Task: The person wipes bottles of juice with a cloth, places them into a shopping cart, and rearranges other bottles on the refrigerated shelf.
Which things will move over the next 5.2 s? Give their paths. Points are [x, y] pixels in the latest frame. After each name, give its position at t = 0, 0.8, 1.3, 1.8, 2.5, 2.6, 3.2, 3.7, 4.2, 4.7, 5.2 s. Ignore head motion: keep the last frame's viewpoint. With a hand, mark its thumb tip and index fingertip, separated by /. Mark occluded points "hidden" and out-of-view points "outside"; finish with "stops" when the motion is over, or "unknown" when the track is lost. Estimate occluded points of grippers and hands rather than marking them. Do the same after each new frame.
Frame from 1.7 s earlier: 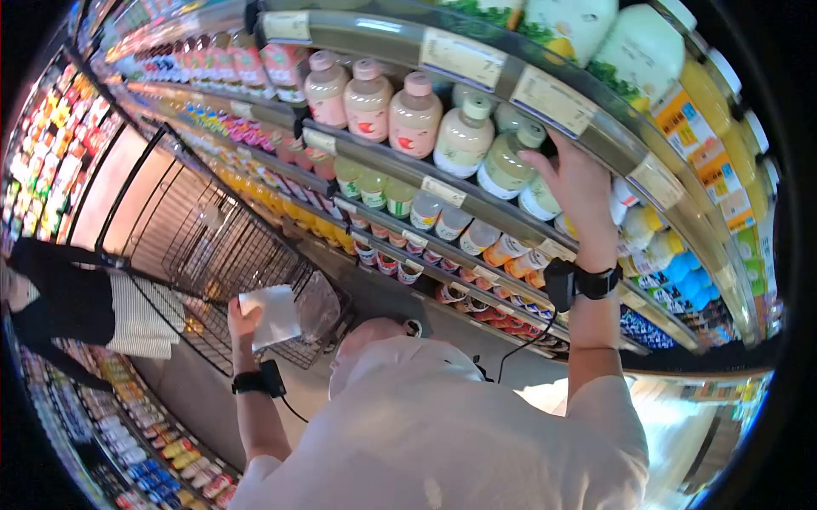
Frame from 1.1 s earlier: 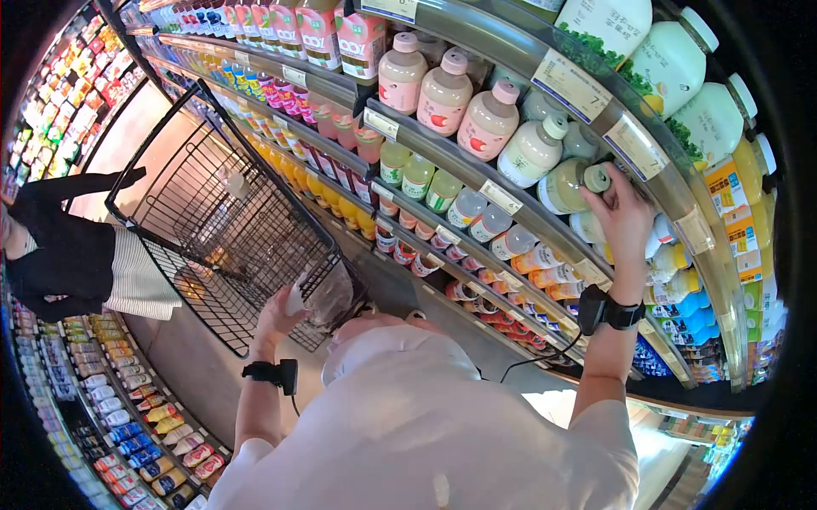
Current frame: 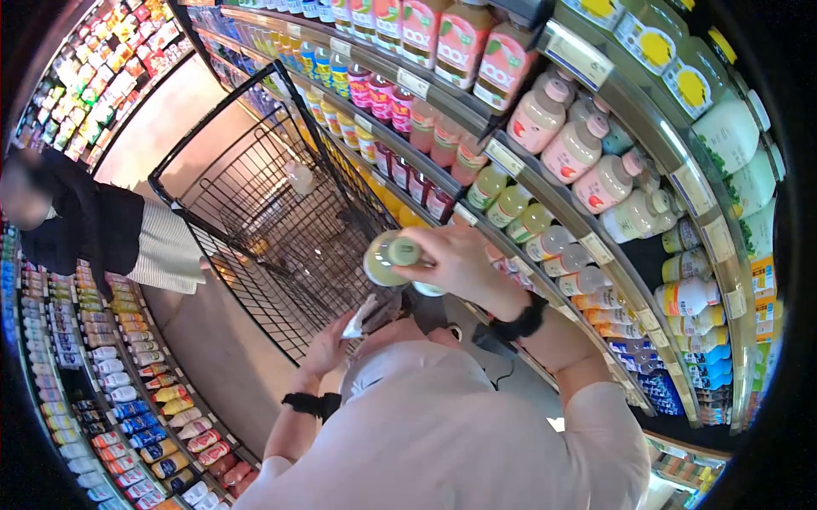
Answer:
white cloth: [363, 319] [298, 288] [325, 301] [331, 308] stops
olive green juice bottle: [392, 258] [360, 255] [367, 255] stops
pale juice bottle with green cap: [429, 283] [402, 270] [390, 265] [401, 269] stops
pale juice bottle with green cap: [634, 217] [634, 217] [634, 217] [634, 217] [625, 225] [627, 225] [632, 237] [546, 294] [371, 289] [373, 294] [376, 298]
pink juice bottle: [606, 182] [606, 182] [606, 182] [606, 182] [608, 182] [608, 182] [621, 192] [512, 252] [337, 266] [347, 278] [350, 279]
left hand: [347, 339]/[351, 314] [292, 304]/[288, 288] [330, 313]/[315, 289] [422, 311]/[423, 287] [456, 358]/[454, 336] [453, 362]/[451, 339] [446, 341]/[445, 318] [389, 330]/[386, 309] [328, 350]/[320, 332] [317, 356]/[307, 339] [329, 350]/[323, 331]
right hand: [395, 270]/[406, 242] [360, 257]/[365, 241] [381, 269]/[378, 242] [537, 290]/[545, 274] [632, 189]/[645, 167] [631, 184]/[641, 157] [637, 209]/[650, 192] [536, 279]/[561, 242] [331, 278]/[336, 258] [344, 281]/[346, 267] [345, 280]/[351, 268]

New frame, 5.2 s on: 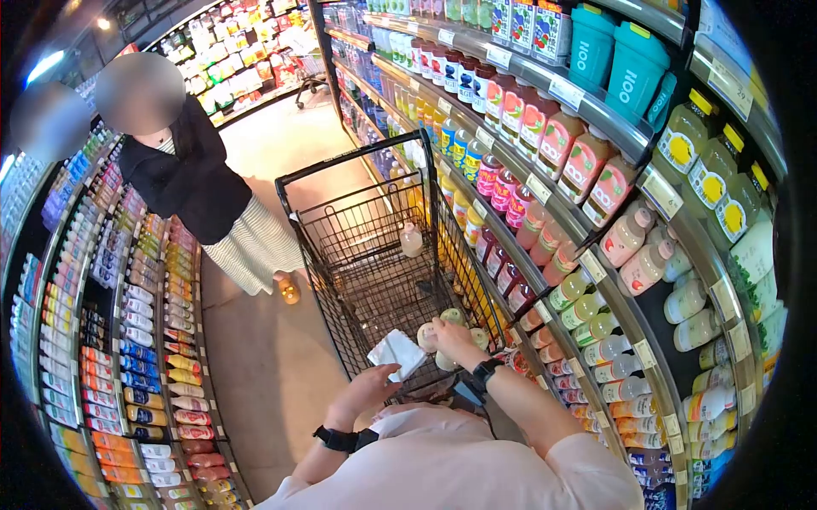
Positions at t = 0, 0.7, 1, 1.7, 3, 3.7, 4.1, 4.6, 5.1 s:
pink juice bottle: [646, 266] [646, 266] [646, 266] [646, 272] [440, 297] [424, 311] stops
pink juice bottle: [627, 237] [627, 237] [627, 237] [628, 227] [415, 281] [397, 303] [402, 295] stops
left hand: [399, 385]/[400, 368] [477, 357]/[486, 336] [589, 339]/[608, 308] [667, 265]/[659, 223] [424, 274]/[416, 267] [421, 308]/[411, 301] [417, 308]/[412, 295] [397, 357]/[385, 340] [385, 350]/[381, 341]
right hand: [429, 335]/[438, 326] [540, 400]/[547, 383] [578, 422]/[588, 406] [602, 438]/[613, 427] [543, 406]/[547, 391] [522, 429]/[530, 415] [517, 422]/[525, 407] [527, 424]/[533, 410] [529, 424]/[536, 410]

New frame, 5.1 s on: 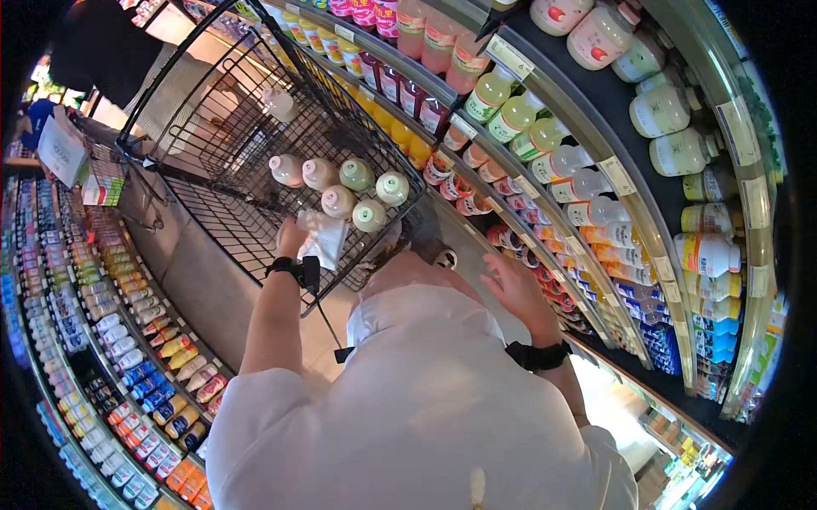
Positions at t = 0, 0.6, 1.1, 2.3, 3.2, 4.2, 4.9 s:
white cloth: [323, 238] [326, 241] [327, 242] [503, 228] [595, 216] [568, 212] [508, 235]
left hand: [304, 230]/[296, 223] [309, 232]/[313, 211] [320, 223]/[318, 212] [491, 239]/[505, 220] [494, 157]/[494, 112] [523, 171]/[531, 133] [467, 167]/[475, 136]
right hand: [484, 280]/[488, 261] [483, 276]/[486, 258] [496, 286]/[500, 267] [524, 234]/[522, 221] [642, 238]/[643, 234] [603, 245]/[608, 242] [526, 250]/[526, 218]

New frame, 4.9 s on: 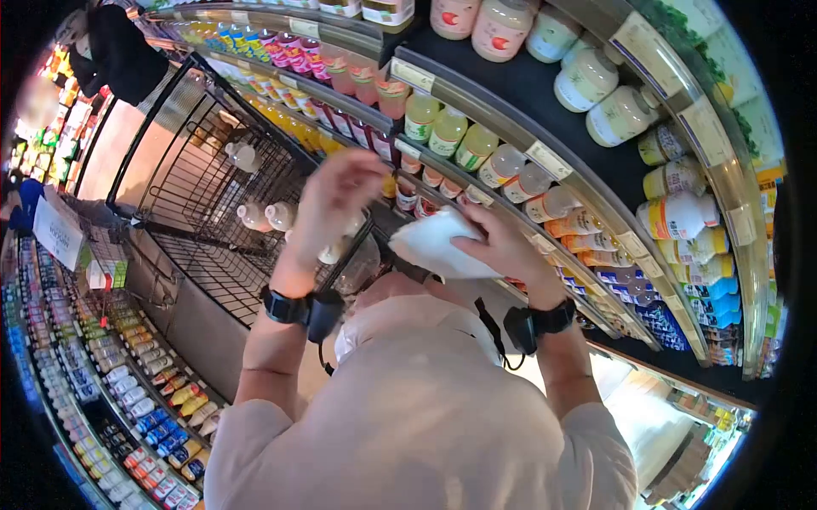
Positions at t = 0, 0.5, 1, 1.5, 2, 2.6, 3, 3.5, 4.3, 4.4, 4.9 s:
white cloth: [440, 245] [472, 254] [493, 222] [441, 245] [471, 269] [511, 272] [578, 274] [564, 284] [507, 253] [483, 249] [418, 236]
pale juice bottle with green cap: [349, 219] [350, 218] [378, 216] [424, 226] [476, 238] [554, 228] [646, 195] [653, 179] stops
left hand: [375, 188]/[376, 159] [339, 221]/[340, 203] [343, 208]/[331, 196] [433, 246]/[430, 199] [446, 214]/[433, 194] [543, 279]/[556, 183] [632, 228]/[652, 155] [648, 200]/[658, 144] [477, 137]/[485, 115] [389, 151]/[392, 130] [314, 221]/[306, 198]
right hand: [455, 256]/[453, 225] [494, 249]/[488, 239] [481, 232]/[494, 209] [427, 279]/[450, 219] [503, 216]/[461, 202] [540, 224]/[506, 221] [606, 257]/[583, 248] [561, 293]/[572, 273] [510, 269]/[514, 243] [490, 263]/[493, 239] [424, 243]/[429, 223]

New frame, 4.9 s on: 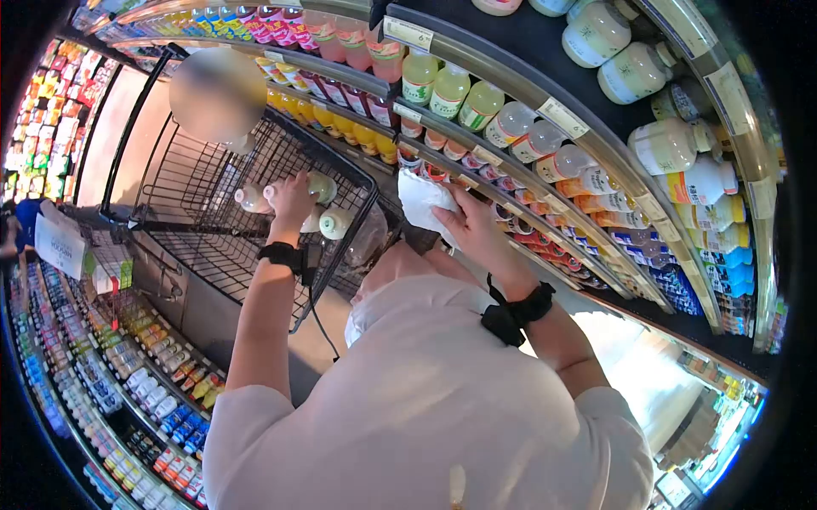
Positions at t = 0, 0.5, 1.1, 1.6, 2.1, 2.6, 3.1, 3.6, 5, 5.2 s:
white cloth: [428, 204] [439, 149] [445, 162] [458, 172] [353, 211] [360, 222] stops
olive green juice bottle: [319, 187] [305, 172] [350, 160] [396, 151] [268, 164] [415, 141] [665, 139] [653, 108] [644, 110] [645, 109]
left hand: [315, 196]/[305, 174] [281, 188]/[272, 167] [396, 180]/[395, 154] [335, 164]/[340, 158] [210, 186]/[220, 177] [348, 115]/[341, 95] [648, 186]/[652, 83] [629, 129]/[639, 67] [626, 141]/[644, 74] [625, 141]/[644, 73]
right hand: [435, 211]/[438, 189] [437, 178]/[451, 143] [422, 213]/[412, 168] [470, 150]/[459, 139] [354, 221]/[340, 217] [440, 209]/[479, 148] [627, 190]/[655, 166] [665, 222]/[680, 204] [708, 182]/[719, 171] [637, 226]/[648, 213]

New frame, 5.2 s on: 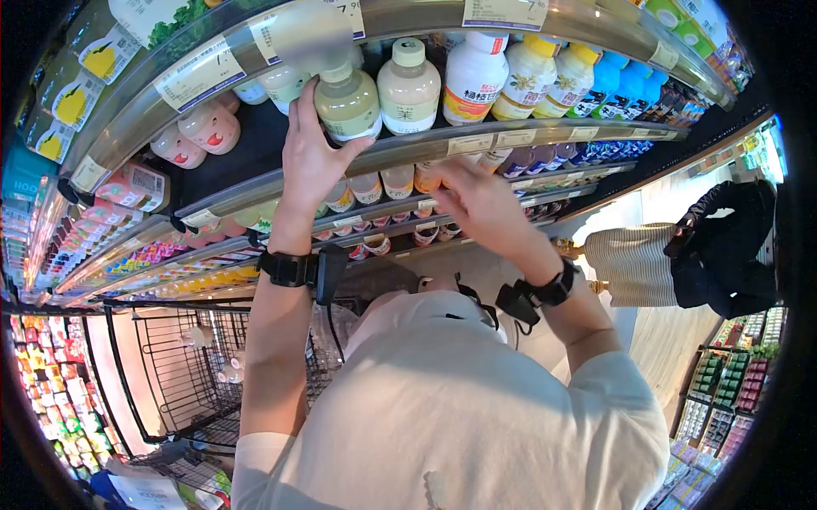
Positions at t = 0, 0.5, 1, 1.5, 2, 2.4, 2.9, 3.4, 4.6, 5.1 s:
white cloth: [287, 349] [287, 349] [287, 349] [287, 349] [287, 349] [288, 339] [259, 316] [222, 384] [295, 357] [267, 386]
pale juice bottle with green cap: [285, 356] [285, 356] [285, 356] [285, 356] [285, 356] [285, 356] [264, 360] hidden [203, 380] [237, 359]
left hand: [367, 139]/[315, 79] [372, 140]/[308, 82] [359, 271]/[343, 222] [336, 389]/[321, 364] [273, 388]/[260, 380] [278, 372]/[266, 356] [256, 364]/[247, 363] [221, 382]/[219, 377] [185, 406]/[189, 404] [225, 365]/[209, 358]
right hand: [436, 194]/[437, 172] [408, 255]/[403, 237] [404, 300]/[399, 281] [372, 345]/[364, 326] [305, 329]/[294, 303] [292, 325]/[299, 313] [272, 316]/[271, 294] [232, 392]/[206, 377] [311, 362]/[279, 353] [282, 379]/[249, 324]

